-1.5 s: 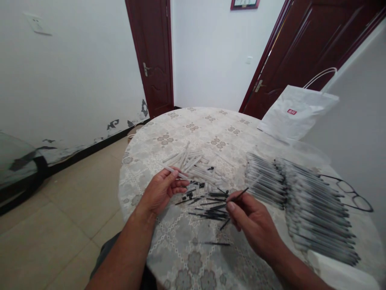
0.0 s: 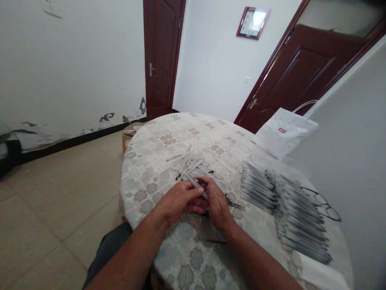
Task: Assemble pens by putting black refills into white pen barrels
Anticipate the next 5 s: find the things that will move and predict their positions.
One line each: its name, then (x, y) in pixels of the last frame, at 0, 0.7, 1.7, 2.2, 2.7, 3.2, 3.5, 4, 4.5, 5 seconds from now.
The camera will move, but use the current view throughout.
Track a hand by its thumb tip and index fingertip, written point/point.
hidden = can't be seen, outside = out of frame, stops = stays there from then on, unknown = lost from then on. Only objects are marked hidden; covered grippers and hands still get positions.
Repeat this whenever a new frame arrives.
translucent white pen barrel: (195, 184) (181, 171) (185, 176) (188, 177) (188, 178) (187, 180) (187, 180) (188, 180) stops
small black pen tip: hidden (212, 170) (206, 185) (205, 185) (208, 187) (207, 189) (206, 190) (207, 189) (208, 189) hidden
left hand: (205, 190)/(206, 190) (186, 171)/(185, 175) (194, 179)/(192, 177) (196, 181)/(194, 179) (198, 183)/(197, 181) (199, 185)/(200, 184) stops
right hand: (208, 187)/(197, 182) (215, 171)/(212, 171) (207, 188)/(208, 184) (206, 188)/(206, 185) (212, 186)/(206, 194) (212, 190)/(208, 198) (208, 193)/(208, 191) (210, 192)/(209, 190) (211, 191)/(209, 195) (213, 188)/(211, 202)

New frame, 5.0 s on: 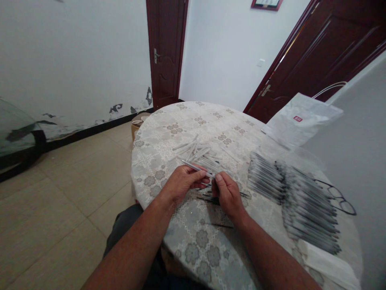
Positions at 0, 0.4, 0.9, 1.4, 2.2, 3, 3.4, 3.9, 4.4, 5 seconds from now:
translucent white pen barrel: (197, 168) (205, 168) (230, 168) (235, 175) (233, 176) (236, 176) (235, 176) (228, 178) (221, 178) (222, 179)
left hand: (207, 173)/(206, 172) (205, 168)/(204, 168) (199, 176)/(201, 171) (209, 179)/(207, 176) (206, 179)/(206, 178) (217, 174)/(214, 171) (218, 174)/(215, 171) (212, 170)/(209, 169) (212, 167)/(211, 167) (215, 168)/(214, 168)
right hand: (218, 176)/(216, 189) (223, 175)/(220, 189) (250, 177)/(244, 178) (253, 184)/(250, 181) (252, 183)/(249, 181) (258, 182)/(255, 180) (256, 183)/(253, 180) (244, 193)/(241, 191) (233, 194)/(227, 186) (233, 188)/(228, 195)

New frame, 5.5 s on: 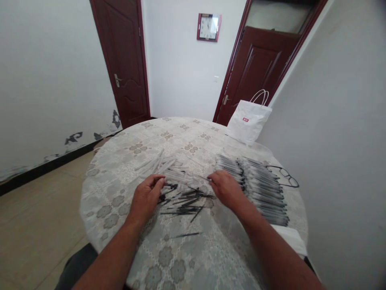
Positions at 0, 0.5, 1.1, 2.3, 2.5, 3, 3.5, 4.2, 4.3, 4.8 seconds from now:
translucent white pen barrel: (194, 175) (227, 166) hidden hidden hidden hidden hidden hidden hidden hidden
translucent white pen barrel: hidden hidden hidden (162, 180) (159, 181) (133, 178) (134, 179) (149, 180) (152, 182) (134, 174)
black pen refill: hidden hidden hidden hidden hidden hidden (170, 177) (168, 185) hidden hidden
left hand: (164, 180)/(165, 179) (153, 183)/(156, 181) (156, 190)/(159, 185) (162, 184)/(165, 183) (158, 182)/(162, 183) (134, 176)/(132, 178) (132, 174)/(131, 177) (148, 178)/(149, 179) (153, 183)/(154, 183) (134, 174)/(136, 176)
right hand: (210, 182)/(208, 181) (234, 170)/(233, 169) (215, 174)/(213, 172) (178, 186)/(178, 184) (176, 188)/(174, 184) (175, 187)/(177, 189) (179, 182)/(178, 184) (167, 186)/(169, 185) (166, 186)/(171, 187) (171, 189)/(169, 188)

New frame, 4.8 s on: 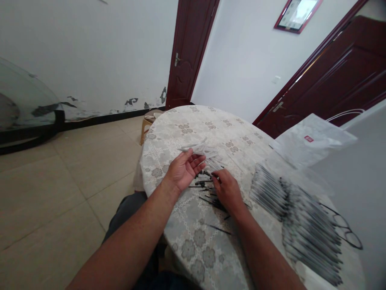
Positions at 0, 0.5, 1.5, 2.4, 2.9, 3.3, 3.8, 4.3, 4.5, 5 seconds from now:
translucent white pen barrel: (192, 151) (188, 152) (198, 159) (200, 160) (201, 162) (201, 162) (202, 163) stops
small black pen tip: hidden (211, 179) (215, 170) (215, 172) (215, 172) stops
left hand: (192, 151)/(193, 152) (193, 150)/(192, 153) (205, 160)/(201, 159) (207, 162)/(203, 161) (207, 163)/(203, 162) (208, 164)/(204, 163) (210, 165)/(205, 165) (211, 166)/(206, 166) stops
right hand: (214, 177)/(211, 176) (212, 182)/(211, 181) (218, 173)/(217, 170) (216, 176)/(215, 171) (216, 174)/(217, 171) (216, 175)/(218, 171) (217, 174)/(218, 171) (218, 175)/(217, 175) (222, 174)/(219, 187) (223, 175)/(219, 187)

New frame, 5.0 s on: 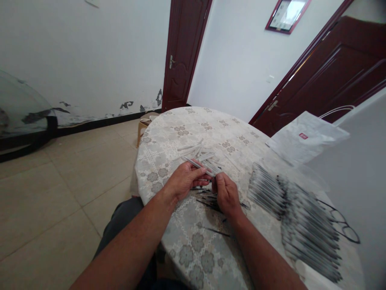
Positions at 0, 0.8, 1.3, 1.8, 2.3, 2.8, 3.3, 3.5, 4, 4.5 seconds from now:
translucent white pen barrel: (201, 166) (201, 166) (202, 167) (202, 167) (225, 161) (231, 177) (229, 178) (227, 178) (227, 180) (226, 181)
left hand: (208, 170)/(204, 169) (207, 169)/(203, 168) (208, 170)/(205, 170) (209, 171)/(205, 171) (193, 156)/(191, 156) (201, 181)/(203, 179) (211, 171)/(208, 167) (207, 173)/(206, 167) (209, 178)/(208, 174) (210, 177)/(208, 173)
right hand: (219, 176)/(216, 189) (216, 179)/(214, 179) (216, 180)/(215, 181) (216, 179)/(214, 187) (242, 171)/(238, 173) (248, 187)/(246, 184) (250, 189)/(244, 189) (248, 190)/(245, 186) (247, 189)/(243, 186) (243, 190)/(240, 188)

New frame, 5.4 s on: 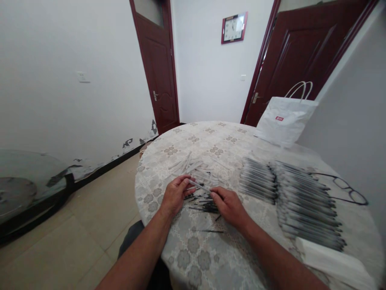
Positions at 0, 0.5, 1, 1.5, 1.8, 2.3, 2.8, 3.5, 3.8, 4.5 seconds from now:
translucent white pen barrel: (200, 186) (213, 173) (249, 173) hidden hidden hidden hidden hidden hidden hidden
translucent white pen barrel: hidden hidden hidden hidden hidden hidden hidden (194, 187) (189, 181) (197, 176)
black pen refill: hidden hidden hidden hidden hidden hidden hidden hidden (217, 193) (234, 183)
left hand: (189, 180)/(190, 178) (189, 179)/(189, 179) (185, 178)/(184, 177) (182, 179)/(183, 177) (186, 180)/(186, 178) (186, 182)/(188, 179) (187, 183)/(190, 181) (198, 187)/(200, 187) (189, 179)/(190, 181) (196, 174)/(196, 177)
right hand: (212, 193)/(207, 194) (230, 182)/(228, 182) (255, 176)/(252, 175) (259, 177)/(257, 175) (258, 177)/(256, 176) (229, 184)/(224, 179) (214, 191)/(211, 186) (213, 195)/(212, 192) (224, 196)/(224, 197) (223, 184)/(224, 183)

